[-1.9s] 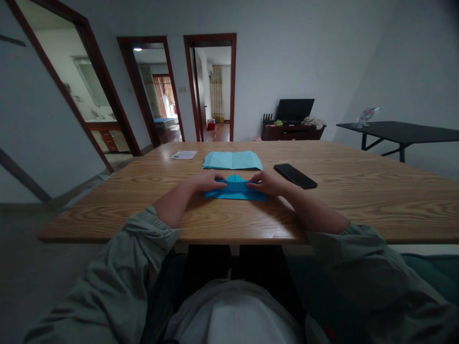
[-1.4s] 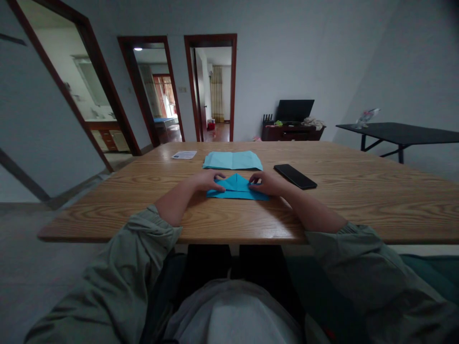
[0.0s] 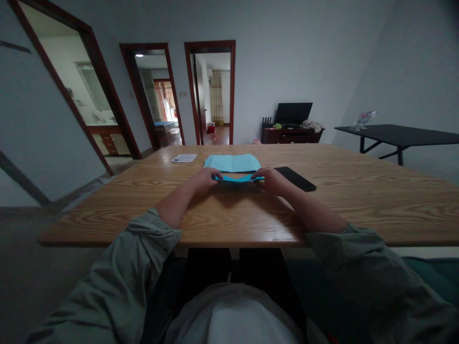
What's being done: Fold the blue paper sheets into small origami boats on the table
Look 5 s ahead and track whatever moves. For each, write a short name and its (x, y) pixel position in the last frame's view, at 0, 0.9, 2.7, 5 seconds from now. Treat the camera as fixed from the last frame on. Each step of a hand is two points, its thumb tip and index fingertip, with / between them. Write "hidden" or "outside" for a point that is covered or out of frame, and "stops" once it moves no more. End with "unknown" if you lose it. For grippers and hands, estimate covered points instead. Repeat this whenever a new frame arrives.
folded bright blue origami paper: (237, 178) (236, 190) (237, 190) (231, 188)
left hand: (219, 182)/(222, 180) (212, 189)/(216, 186) (215, 187)/(213, 176) (215, 185)/(216, 181)
right hand: (256, 183)/(251, 180) (263, 191)/(256, 186) (258, 188)/(260, 172) (241, 201)/(237, 188)

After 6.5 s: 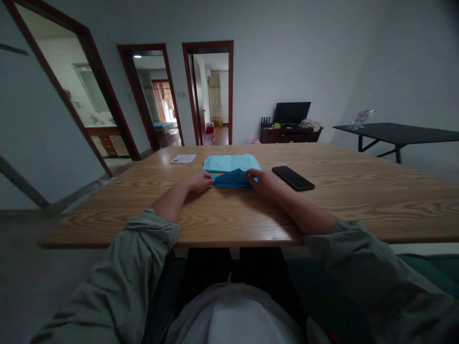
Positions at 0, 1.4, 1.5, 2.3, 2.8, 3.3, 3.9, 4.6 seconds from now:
left hand: (215, 182)/(213, 185) (216, 184)/(218, 182) (216, 184)/(218, 182) (217, 184)/(219, 183) (221, 185)/(218, 184) (225, 184)/(219, 184) (224, 186)/(223, 183) (221, 188)/(220, 187)
right hand: (249, 176)/(245, 174) (261, 185)/(258, 186) (261, 186)/(258, 185) (249, 182)/(260, 175) (246, 184)/(258, 181) (247, 183)/(257, 181) (249, 185)/(256, 184) (252, 186)/(256, 185)

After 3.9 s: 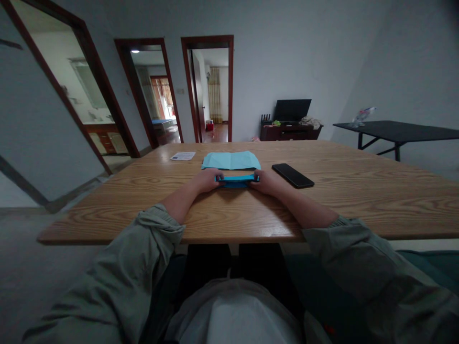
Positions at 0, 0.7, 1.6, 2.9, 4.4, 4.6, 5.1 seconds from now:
folded bright blue origami paper: (237, 180) (236, 184) (237, 187) (236, 192) (234, 180) stops
left hand: (224, 184)/(222, 181) (220, 186)/(220, 185) (215, 185)/(218, 180) (218, 195)/(215, 190) (218, 186)/(216, 180) (218, 187)/(215, 184) (215, 184)/(212, 183)

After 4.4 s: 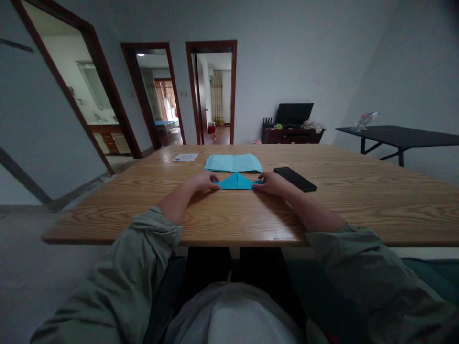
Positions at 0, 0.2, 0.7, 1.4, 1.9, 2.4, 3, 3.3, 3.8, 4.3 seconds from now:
left hand: (220, 188)/(218, 182) (219, 189)/(217, 186) (217, 186)/(214, 185) (218, 185)/(216, 184) (220, 188)/(218, 189) (230, 192)/(222, 192) (227, 189)/(225, 181) (227, 190)/(225, 182) (228, 192)/(230, 175) (226, 189)/(228, 186)
right hand: (253, 187)/(259, 179) (254, 186)/(259, 184) (258, 185)/(261, 185) (258, 185)/(258, 185) (257, 190)/(256, 189) (244, 192)/(247, 193) (251, 183)/(250, 174) (251, 187)/(248, 174) (253, 185)/(251, 170) (253, 182)/(252, 181)

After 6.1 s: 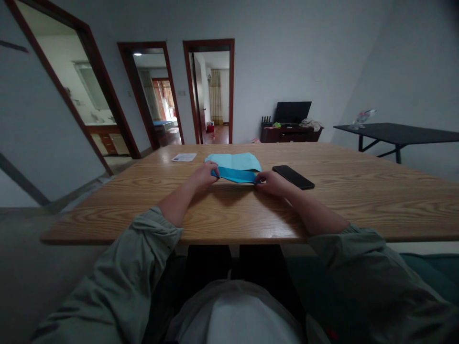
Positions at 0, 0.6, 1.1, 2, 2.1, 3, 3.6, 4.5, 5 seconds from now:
folded bright blue origami paper: (236, 175) (237, 166) (243, 175) (229, 155) (232, 153) (238, 158) (234, 159) (240, 166) (238, 166)
left hand: (217, 178)/(219, 177) (220, 174)/(220, 168) (227, 175)/(224, 174) (238, 159)/(238, 156) (243, 163)/(241, 154) (237, 161)/(229, 148) (233, 162)/(230, 156) (232, 162)/(231, 157) (227, 163)/(230, 155)
right hand: (258, 186)/(256, 183) (255, 175)/(256, 173) (251, 180)/(255, 183) (228, 174)/(231, 153) (230, 171)/(231, 151) (242, 160)/(234, 159) (237, 168)/(235, 159) (246, 163)/(244, 162) (250, 168)/(242, 155)

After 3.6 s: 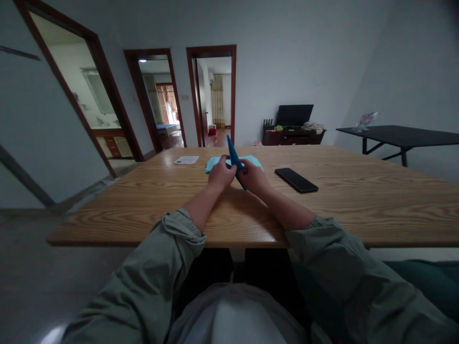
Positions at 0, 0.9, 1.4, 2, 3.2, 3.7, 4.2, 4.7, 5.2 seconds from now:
folded bright blue origami paper: (236, 161) (242, 169) (239, 168) (237, 175) (235, 174) (234, 190) stops
left hand: (235, 165)/(232, 159) (234, 165)/(233, 160) (228, 166)/(232, 157) (232, 168)/(232, 162) (234, 174)/(231, 169) (226, 191)/(229, 184) (228, 203)/(232, 193) (229, 199)/(233, 194) (228, 187)/(230, 186)
right hand: (239, 171)/(236, 162) (248, 165)/(245, 164) (251, 170)/(244, 158) (250, 167)/(241, 166) (241, 174)/(242, 164) (244, 188)/(240, 184) (242, 201)/(236, 194) (242, 202)/(236, 193) (245, 187)/(246, 191)

